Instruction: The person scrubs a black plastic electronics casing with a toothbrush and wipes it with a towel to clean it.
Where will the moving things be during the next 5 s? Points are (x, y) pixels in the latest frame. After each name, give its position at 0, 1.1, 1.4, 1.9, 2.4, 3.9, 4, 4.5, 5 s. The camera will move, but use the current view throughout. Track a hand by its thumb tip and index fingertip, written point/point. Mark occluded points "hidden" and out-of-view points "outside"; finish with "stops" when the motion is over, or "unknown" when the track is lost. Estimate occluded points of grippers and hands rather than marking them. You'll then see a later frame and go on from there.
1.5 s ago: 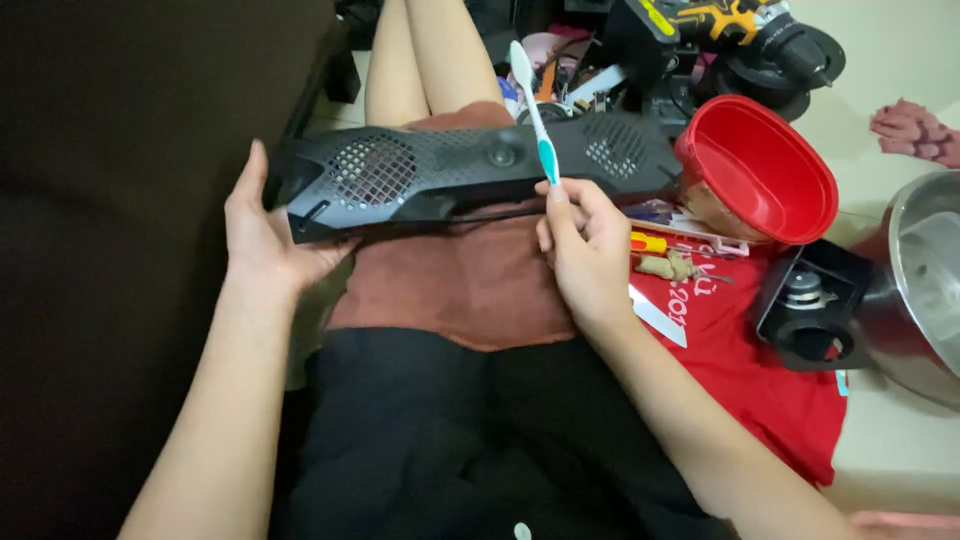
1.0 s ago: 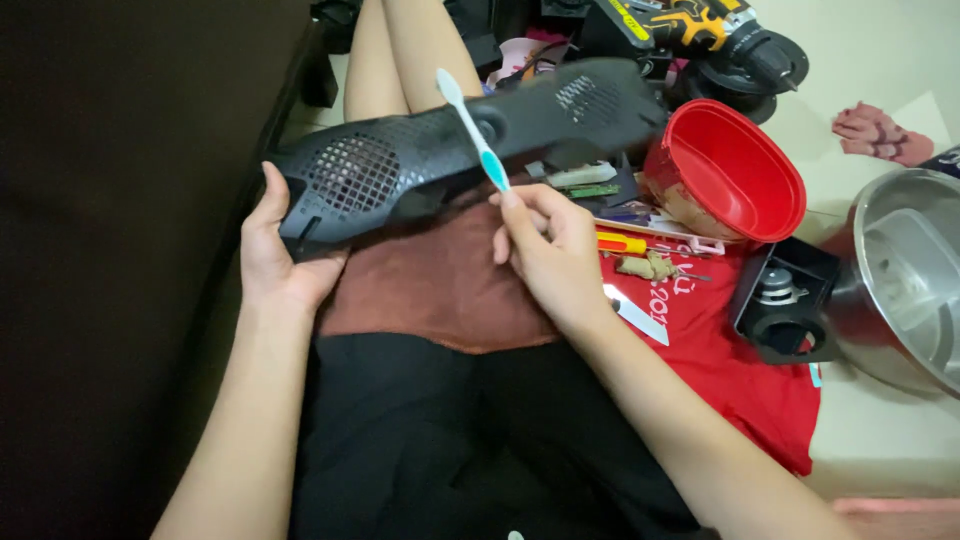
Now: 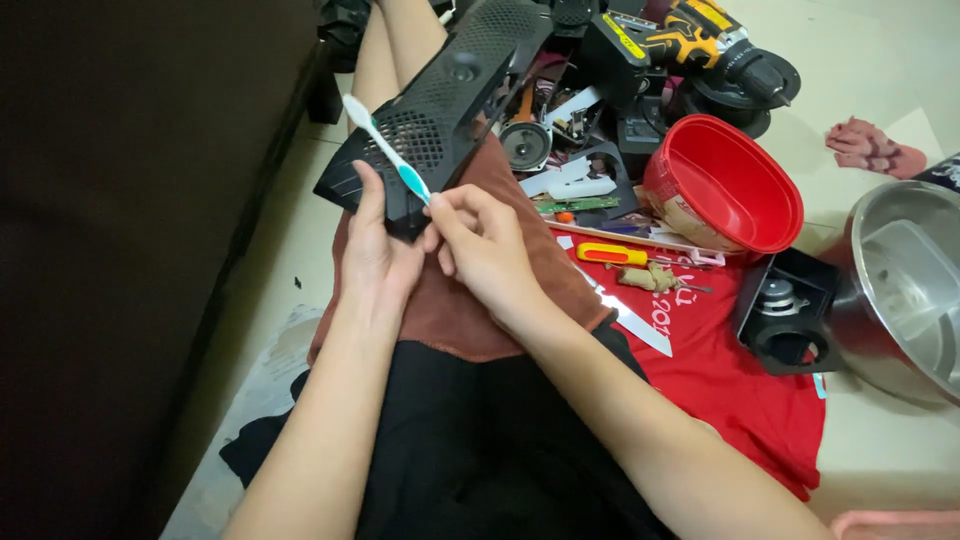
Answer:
black plastic electronics casing: (447, 102) (422, 86) (419, 84) (412, 88) (414, 76) (598, 43) (619, 56) (639, 61) (707, 29)
white and teal toothbrush: (401, 165) (380, 168) (425, 150) (388, 178) (384, 171) (593, 168) (625, 158) (601, 172) (641, 153)
left hand: (356, 154)/(401, 184) (412, 171)/(389, 193) (378, 146)/(380, 170) (367, 154)/(377, 180) (332, 149)/(353, 154) (490, 140)/(523, 149) (509, 133)/(539, 148) (541, 133)/(564, 145) (597, 130)/(625, 154)
right hand: (438, 198)/(426, 212) (409, 215)/(400, 228) (447, 194)/(442, 167) (420, 218)/(403, 188) (419, 205)/(396, 177) (629, 217)/(610, 177) (656, 209)/(641, 167) (634, 220)/(617, 182) (667, 215)/(656, 169)

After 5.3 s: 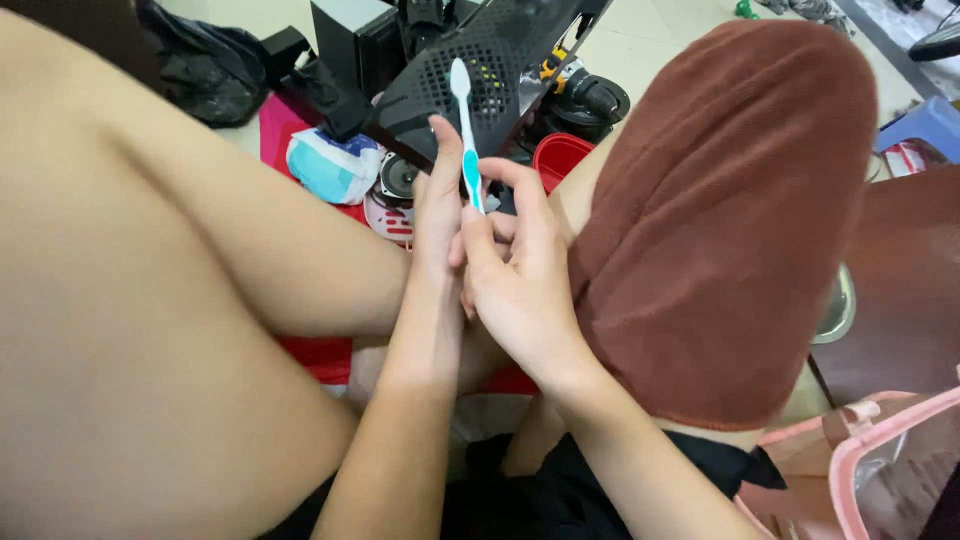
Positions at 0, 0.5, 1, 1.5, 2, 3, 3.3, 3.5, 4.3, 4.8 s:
black plastic electronics casing: (498, 52) (412, 115) (440, 138) (471, 143) (477, 147) (446, 118) (432, 130) (422, 111) (531, 171) (504, 174)
white and teal toothbrush: (470, 150) (388, 148) (416, 174) (479, 197) (471, 200) (573, 193) (530, 221) (498, 221) (450, 182) (414, 211)
left hand: (434, 125)/(473, 183) (314, 140)/(349, 149) (353, 158)/(372, 169) (372, 132)/(389, 160) (411, 151)/(420, 179) (305, 183)/(340, 184) (312, 189)/(345, 190) (342, 171)/(364, 171) (441, 165)/(443, 203) (383, 182)/(408, 192)
right hand: (479, 214)/(476, 171) (415, 185)/(426, 156) (419, 222)/(425, 192) (481, 237)/(486, 211) (469, 239)/(476, 220) (563, 232)/(579, 220) (532, 263)/(549, 241) (503, 278)/(525, 246) (449, 242)/(460, 212) (429, 262)/(435, 230)

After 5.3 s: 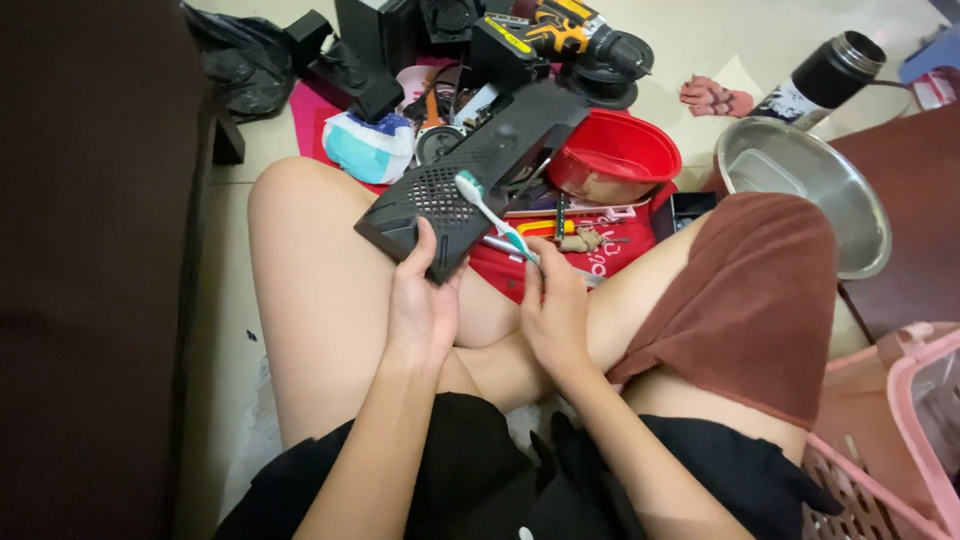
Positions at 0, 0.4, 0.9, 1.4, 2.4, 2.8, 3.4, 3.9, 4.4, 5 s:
black plastic electronics casing: (480, 168) (469, 124) (417, 128) (423, 186) (430, 190) (434, 191) (434, 188) stops
white and teal toothbrush: (501, 225) (524, 228) (533, 209) (529, 155) (508, 257) (512, 260) (527, 239) (505, 265) (526, 250) (530, 256)
left hand: (423, 206)/(438, 208) (389, 199)/(418, 201) (375, 194)/(401, 199) (452, 238)/(448, 250) (531, 289)/(512, 287) (530, 291)/(520, 291) (527, 289)/(523, 288) (524, 290)/(518, 288) (523, 293)/(522, 289) (528, 291)/(527, 285)
right hand: (532, 264)/(520, 243) (536, 257)/(527, 243) (538, 240)/(529, 226) (536, 185)/(522, 193) (522, 261)/(540, 286) (526, 271)/(544, 291) (545, 252)/(540, 256) (514, 272)/(527, 282) (529, 255)/(543, 271) (550, 237)/(564, 275)

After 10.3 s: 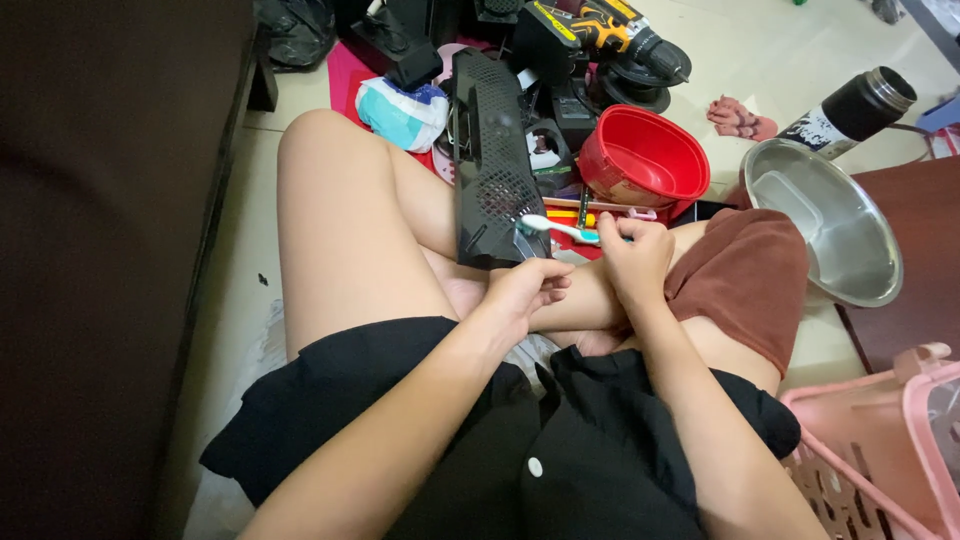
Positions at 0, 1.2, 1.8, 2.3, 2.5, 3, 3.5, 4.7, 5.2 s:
white and teal toothbrush: (579, 234) (584, 229) (573, 232) (576, 214) (573, 219) (561, 229) (585, 241) stops
right hand: (605, 215)/(609, 248) (612, 215)/(615, 240) (610, 210)/(611, 238) (600, 205)/(609, 245) (583, 209)/(597, 238) (570, 249)/(561, 230) (578, 228)/(582, 244) stops

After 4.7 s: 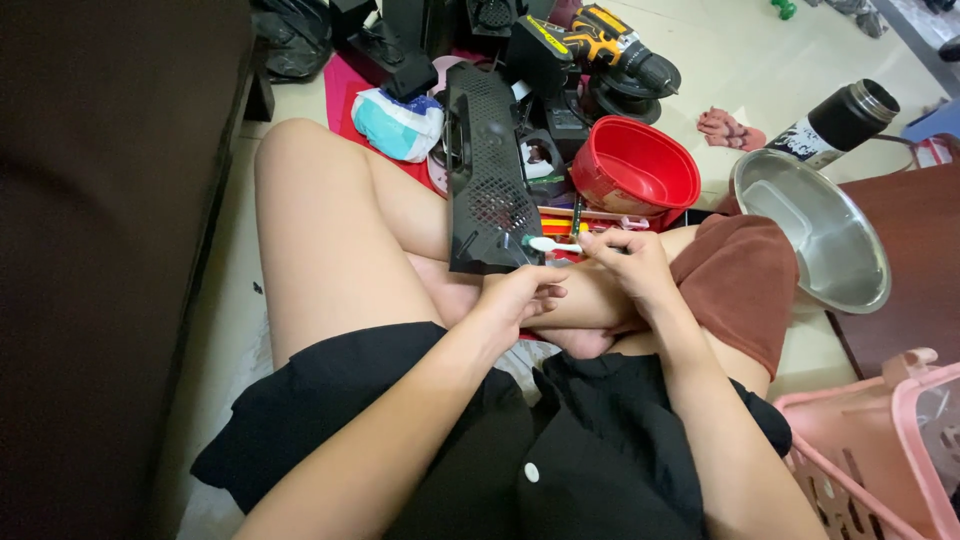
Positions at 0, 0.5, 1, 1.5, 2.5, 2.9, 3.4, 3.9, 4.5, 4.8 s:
white and teal toothbrush: (585, 249) (584, 246) (587, 252) (590, 252) (584, 250) (579, 246) (581, 250) (583, 214) (580, 242) (581, 243)
left hand: (575, 276)/(560, 277) (576, 276)/(561, 276) (577, 276)/(561, 277) (578, 276)/(563, 275) (575, 280)/(561, 278) (555, 258)/(549, 262) (538, 227)/(537, 214) (453, 190)/(458, 187) stops
right hand: (580, 237)/(584, 254) (579, 232)/(586, 251) (580, 241)/(585, 259) (582, 239)/(589, 258) (582, 237)/(588, 256) (578, 236)/(585, 255) (575, 238)/(583, 258) (575, 212)/(586, 228) (574, 217)/(589, 259) (582, 218)/(585, 246)

